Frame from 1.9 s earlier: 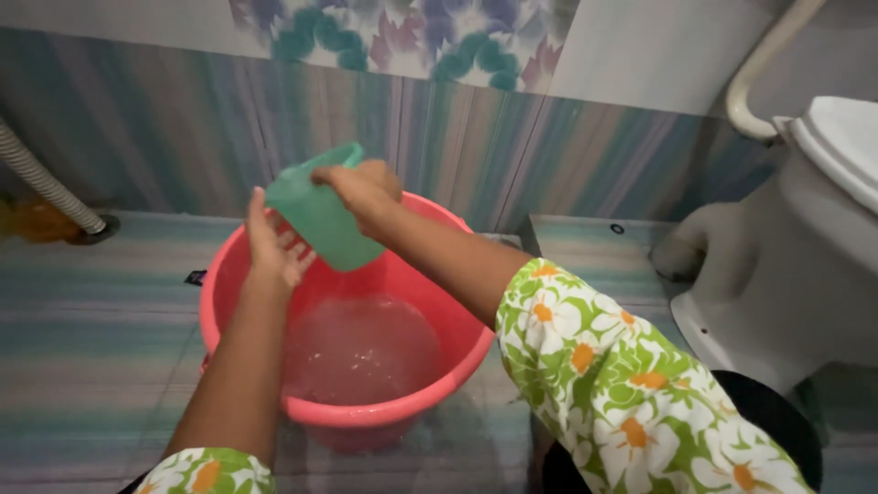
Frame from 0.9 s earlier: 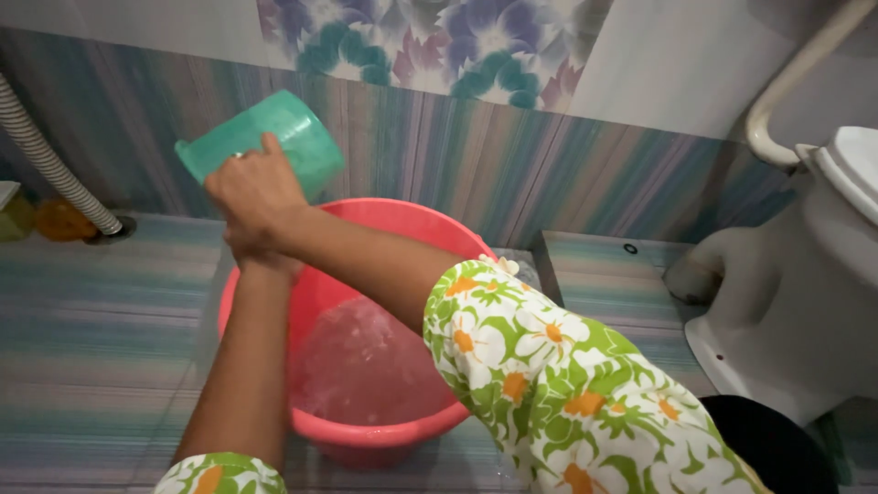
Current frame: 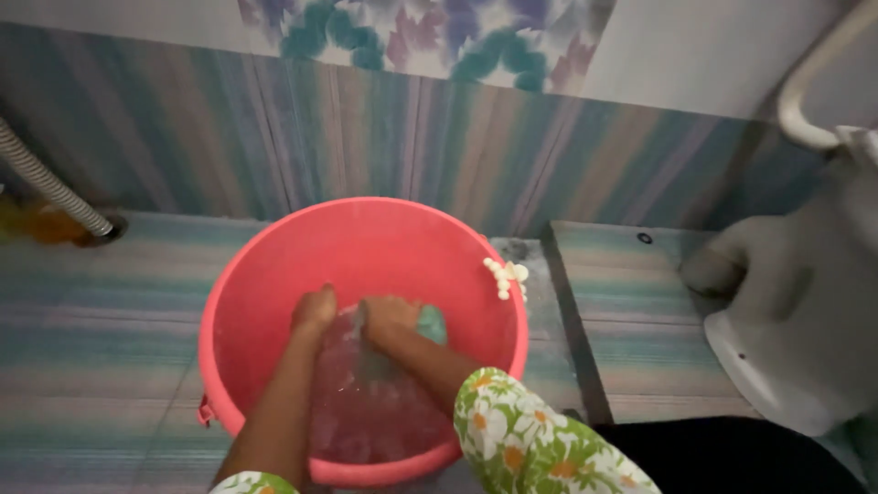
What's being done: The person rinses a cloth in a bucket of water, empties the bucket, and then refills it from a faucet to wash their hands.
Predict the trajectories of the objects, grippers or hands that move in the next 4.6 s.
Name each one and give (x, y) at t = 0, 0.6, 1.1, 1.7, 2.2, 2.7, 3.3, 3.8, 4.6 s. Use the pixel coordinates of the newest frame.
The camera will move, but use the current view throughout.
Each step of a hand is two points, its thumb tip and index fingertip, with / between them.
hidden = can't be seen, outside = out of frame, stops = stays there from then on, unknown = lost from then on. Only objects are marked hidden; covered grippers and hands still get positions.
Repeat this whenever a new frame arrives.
green plastic mug: (401, 340) (361, 362) (345, 251) (308, 203) (245, 132) (325, 183) (378, 275) (399, 328) (357, 290)
left hand: (326, 287)/(321, 303) (308, 286)/(313, 307) (291, 210)/(309, 215) (239, 211)/(249, 223) (248, 197)/(254, 195) (260, 204)/(279, 198) (335, 274)/(328, 288) (354, 304)/(333, 308) (316, 243)/(312, 262)
right hand: (364, 329)/(365, 316) (364, 336)/(377, 331) (371, 217)/(373, 236) (239, 190)/(282, 184) (214, 209)/(211, 193) (264, 198)/(291, 191) (389, 252)/(408, 261) (359, 325)/(371, 319) (352, 256)/(366, 267)

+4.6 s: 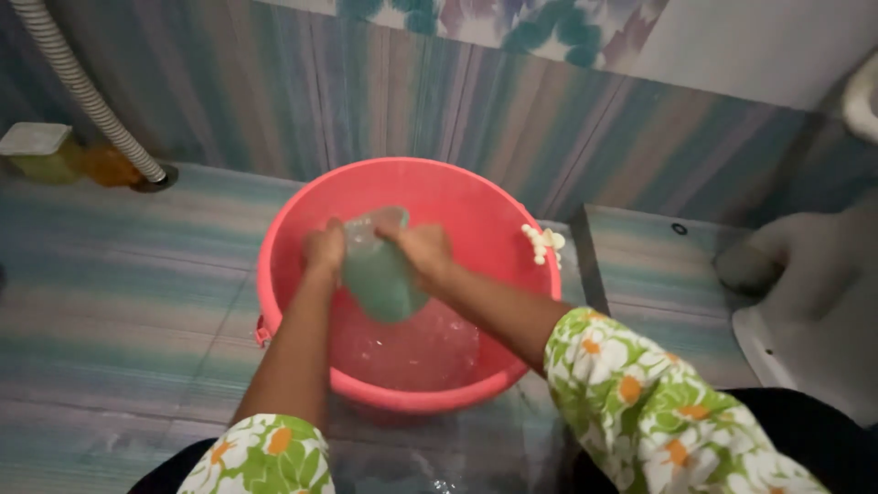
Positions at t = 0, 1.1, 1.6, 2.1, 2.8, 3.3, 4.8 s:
green plastic mug: (381, 269) (278, 117) (396, 212) (385, 362) (403, 339) (418, 323) (358, 176)
left hand: (341, 221)/(335, 240) (312, 228)/(310, 206) (314, 223)/(293, 203) (313, 260)/(301, 258) (338, 232)/(326, 220) (377, 281)/(360, 294) (275, 163)/(303, 158)
right hand: (379, 234)/(391, 247) (252, 198)/(265, 175) (373, 191)/(402, 191) (373, 329)/(396, 328) (397, 335)/(409, 324) (393, 360)/(400, 342) (291, 148)/(326, 122)

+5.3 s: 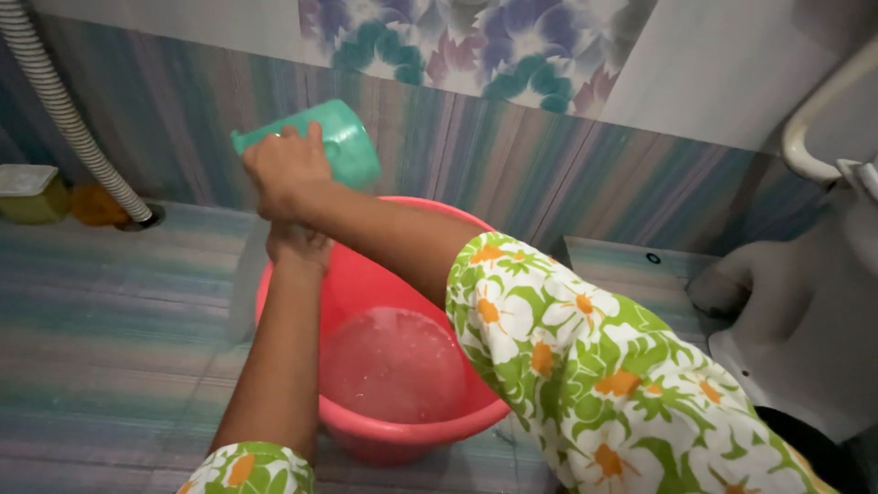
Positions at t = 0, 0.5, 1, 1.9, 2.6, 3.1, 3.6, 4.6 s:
green plastic mug: (316, 148) (393, 237) (424, 329) (376, 318) (327, 187) (284, 143) (418, 267) (374, 361)
left hand: (277, 210)/(301, 204) (333, 223)/(344, 228) (382, 321)/(375, 318) (350, 251)/(336, 270) (243, 200)/(261, 202) (253, 203)/(261, 193) (364, 267)/(366, 276) (380, 295)/(366, 306)
right hand: (277, 201)/(269, 177) (360, 197)/(376, 193) (392, 325)/(395, 319) (385, 282)/(383, 292) (276, 179)/(304, 167) (266, 212)/(271, 189) (390, 233)/(397, 226) (370, 354)/(380, 352)

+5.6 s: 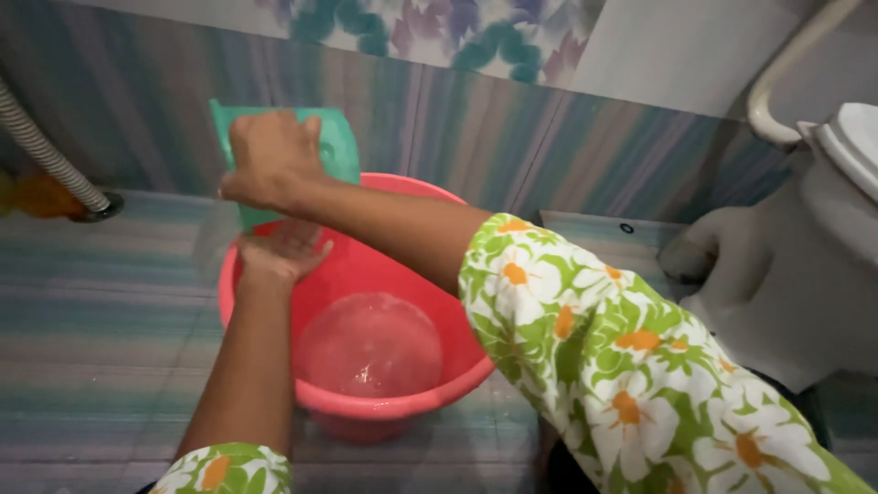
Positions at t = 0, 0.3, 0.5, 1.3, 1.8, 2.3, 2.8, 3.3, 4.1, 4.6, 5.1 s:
green plastic mug: (291, 158) (242, 131) (262, 133) (410, 324) (380, 338) (377, 360) (382, 359) (357, 323) (328, 353) (330, 292) (358, 175)
pink plastic bucket: (362, 305) (362, 305) (362, 305) (362, 305) (362, 305) (389, 317) (403, 329) (357, 285) (364, 281) (373, 291) (366, 279)
left hand: (246, 223)/(293, 215) (263, 211)/(292, 219) (273, 218)/(294, 226) (365, 313)/(354, 308) (314, 245)/(306, 193) (288, 250)/(276, 241) (317, 242)/(317, 237) (271, 219)/(268, 217) (278, 219)/(269, 221) (299, 189)/(295, 186) (261, 168)/(275, 173)
right hand: (231, 189)/(253, 164) (226, 202)/(215, 181) (245, 208)/(240, 185) (378, 297)/(389, 304) (380, 356)/(381, 345) (377, 379)/(385, 367) (378, 394)/(397, 377) (352, 359)/(366, 347) (347, 369)/(350, 366) (329, 265)/(343, 277) (335, 114)/(366, 126)

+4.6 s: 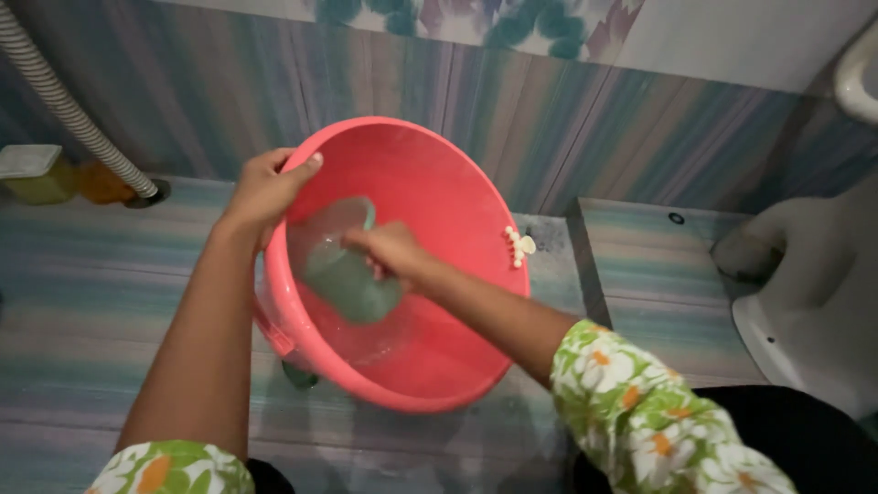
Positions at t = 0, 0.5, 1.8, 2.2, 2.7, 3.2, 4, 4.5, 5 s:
green plastic mug: (348, 266) (369, 143) (253, 17) (283, 51) (386, 222) (379, 261) (372, 315) (371, 279) (388, 153)
pink plastic bucket: (392, 266) (384, 254) (364, 248) (364, 257) (368, 246) (409, 252) (418, 247) (412, 246) (392, 247)
left hand: (315, 159)/(312, 157) (276, 138)/(292, 143) (277, 179)/(278, 144) (271, 178)/(270, 145) (272, 181)/(269, 151) (321, 184)/(331, 149) (343, 181)/(355, 150) (349, 164)/(352, 143) (297, 119)/(317, 128)
right hand: (347, 239)/(361, 252) (344, 75)/(378, 88) (217, 81)/(208, 70) (241, 75)/(275, 77) (383, 188)/(409, 200) (399, 290)/(407, 283) (389, 330)/(397, 328) (381, 262)/(385, 272) (393, 115)/(420, 133)

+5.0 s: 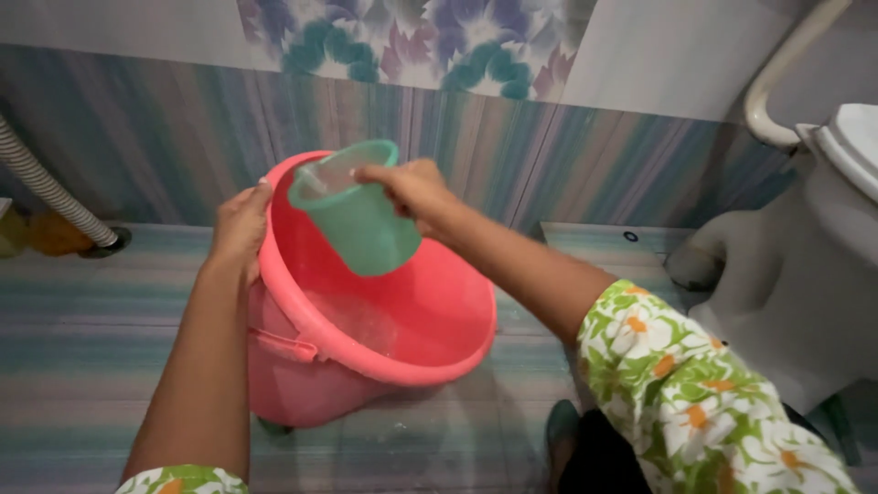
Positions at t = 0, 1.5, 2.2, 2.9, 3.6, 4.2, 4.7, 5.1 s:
green plastic mug: (357, 209) (243, 96) (348, 265) (351, 261) (409, 263) (433, 268) (436, 252) (443, 327)
pink plastic bucket: (364, 295) (367, 291) (370, 292) (344, 305) (323, 317) (325, 320) (292, 313) (296, 305)
left hand: (268, 180)/(287, 187) (297, 219)/(293, 190) (300, 217)/(298, 196) (300, 211)/(294, 197) (266, 231)/(221, 239) (232, 293)/(182, 333) (128, 259)/(120, 281) (144, 242)/(138, 259)
right hand: (360, 174)/(385, 188) (231, 159)/(246, 144) (339, 272)/(352, 290) (326, 321)/(333, 296) (367, 296)/(363, 288) (385, 275)/(380, 279) (402, 249)/(390, 258) (410, 248)/(391, 255)

